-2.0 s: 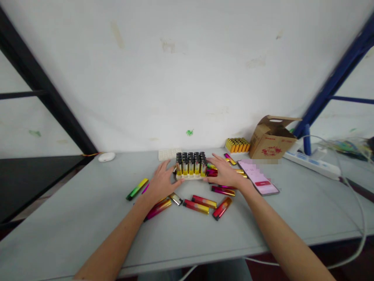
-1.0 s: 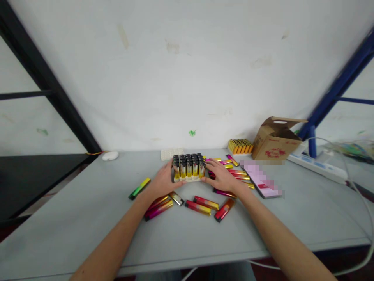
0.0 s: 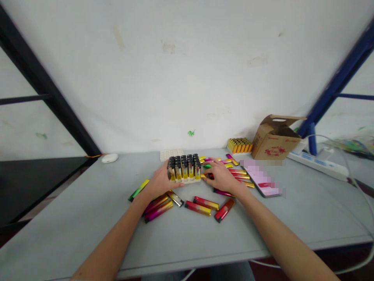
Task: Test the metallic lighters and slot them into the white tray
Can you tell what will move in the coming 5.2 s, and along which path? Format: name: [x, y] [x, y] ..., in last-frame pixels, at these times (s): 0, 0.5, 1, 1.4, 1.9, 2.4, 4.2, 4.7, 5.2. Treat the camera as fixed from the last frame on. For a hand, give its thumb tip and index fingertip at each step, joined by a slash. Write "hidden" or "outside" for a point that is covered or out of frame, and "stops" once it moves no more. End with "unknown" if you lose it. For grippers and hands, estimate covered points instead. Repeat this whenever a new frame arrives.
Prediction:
white tray of lighters: [184, 169] [182, 169] [177, 172] [178, 171] [181, 170] [186, 171] [191, 179] [191, 178] [189, 176]
left hand: [183, 184]/[175, 159] [181, 184]/[177, 166] [175, 186]/[172, 165] [176, 186]/[170, 161] [179, 185]/[171, 160] [182, 187]/[172, 159] [186, 200]/[185, 167] [184, 198]/[183, 169] [171, 184]/[173, 170]
right hand: [203, 178]/[203, 178] [202, 178]/[201, 176] [198, 175]/[201, 174] [203, 173]/[205, 171] [197, 185]/[198, 168] [197, 185]/[195, 164] [206, 192]/[199, 167] [204, 193]/[199, 169] [201, 190]/[200, 168]

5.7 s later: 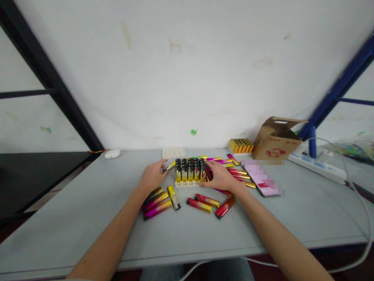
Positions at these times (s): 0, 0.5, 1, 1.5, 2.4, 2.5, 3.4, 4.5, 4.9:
silver-gold metallic lighter: [169, 167] [165, 158] [192, 176] [223, 154] [227, 159] [226, 159] [220, 161] [218, 160] [212, 163]
left hand: [168, 170]/[169, 161] [166, 157]/[161, 143] [192, 180]/[184, 159] [184, 181]/[171, 152] [186, 185]/[183, 162] [186, 185]/[183, 162] [186, 185]/[184, 164] stops
right hand: [201, 185]/[202, 163] [205, 167]/[205, 150] [191, 182]/[187, 179] [221, 157]/[218, 147] [231, 149]/[232, 161] [228, 149]/[230, 161] [222, 152]/[223, 163] [220, 149]/[216, 155] [214, 157]/[207, 158]

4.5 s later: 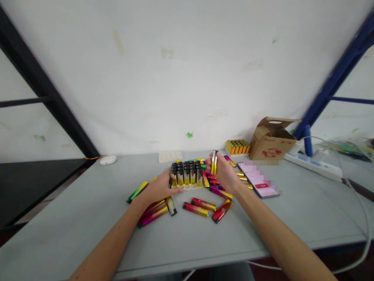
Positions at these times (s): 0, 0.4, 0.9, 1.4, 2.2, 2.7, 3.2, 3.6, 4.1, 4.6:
silver-gold metallic lighter: [214, 162] [208, 166] [192, 181] [181, 181] [178, 180] [181, 179] stops
left hand: [183, 189]/[181, 170] [183, 190]/[181, 170] [183, 190]/[182, 172] [176, 193]/[174, 165] [178, 187]/[175, 162] [177, 189]/[174, 163] [178, 189]/[176, 163] [178, 189]/[178, 166] [178, 190]/[177, 169] [178, 189]/[176, 170]
right hand: [215, 152]/[212, 158] [209, 160]/[203, 161] [192, 183]/[190, 178] [180, 184]/[178, 178] [181, 180]/[175, 173] [220, 167]/[216, 166] [220, 169]/[216, 168] [219, 167]/[217, 168] [215, 155]/[212, 154] [212, 161]/[210, 165]

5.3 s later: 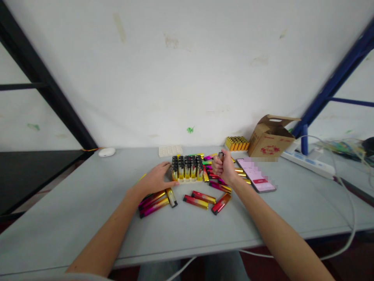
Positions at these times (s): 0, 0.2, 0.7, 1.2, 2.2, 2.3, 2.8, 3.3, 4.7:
silver-gold metallic lighter: [221, 160] [221, 160] [216, 161] [218, 160] [192, 175] [188, 178] [185, 174] [187, 173] hidden
right hand: [219, 149]/[222, 163] [219, 149]/[223, 162] [215, 153]/[218, 163] [218, 147]/[218, 163] [191, 179]/[187, 174] [187, 181]/[183, 178] [185, 175]/[184, 169] [209, 157]/[203, 153] [209, 162]/[206, 158]

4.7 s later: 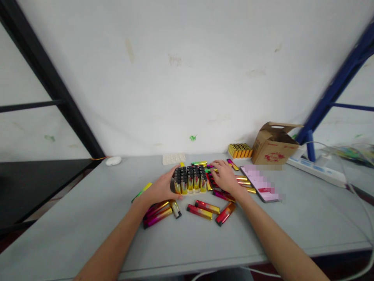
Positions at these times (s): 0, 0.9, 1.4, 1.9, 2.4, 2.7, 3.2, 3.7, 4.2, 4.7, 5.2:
white tray of lighters: [190, 180] [191, 180] [191, 180] [191, 179] [192, 179] [191, 179] [192, 180] [191, 180] [190, 178] [186, 172] [185, 170]
silver-gold metallic lighter: hidden hidden hidden hidden hidden hidden [170, 173] [169, 173] [162, 160] [166, 158] [192, 175]
left hand: [182, 198]/[182, 164] [182, 199]/[182, 168] [184, 197]/[184, 169] [183, 199]/[183, 170] [183, 199]/[186, 171] [179, 200]/[182, 172] [167, 174]/[173, 167] [171, 175]/[174, 175] [162, 158]/[166, 162] [169, 159]/[166, 154] [192, 179]/[190, 163]
right hand: [213, 169]/[209, 166] [210, 170]/[207, 167] [207, 171]/[206, 169] [208, 168]/[206, 170] [208, 169]/[206, 170] [207, 170]/[205, 171] [210, 172]/[205, 168] [203, 193]/[200, 167] [200, 190]/[200, 169] [196, 180]/[199, 159] [195, 178]/[191, 174]

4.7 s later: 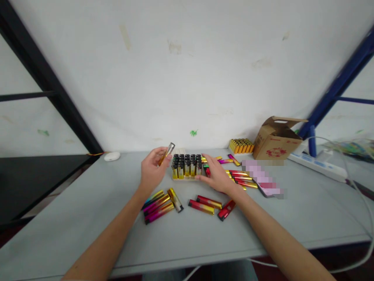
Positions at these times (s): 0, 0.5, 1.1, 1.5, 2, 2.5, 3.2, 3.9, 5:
silver-gold metallic lighter: [167, 154] [193, 170] [217, 160] [223, 163] [223, 163] [223, 164] [221, 164] [209, 165] [195, 171]
left hand: [170, 155]/[167, 150] [194, 175]/[191, 159] [182, 177]/[174, 150] [181, 180]/[170, 151] [182, 181]/[173, 153] [183, 182]/[172, 154] [183, 181]/[172, 154] [185, 181]/[175, 154] [187, 181]/[182, 158]
right hand: [197, 175]/[200, 155] [197, 174]/[192, 170] [218, 153]/[213, 155] [224, 149]/[225, 165] [221, 154]/[226, 167] [221, 157]/[225, 165] [221, 155]/[221, 165] [209, 161]/[205, 159] [195, 172]/[193, 168]

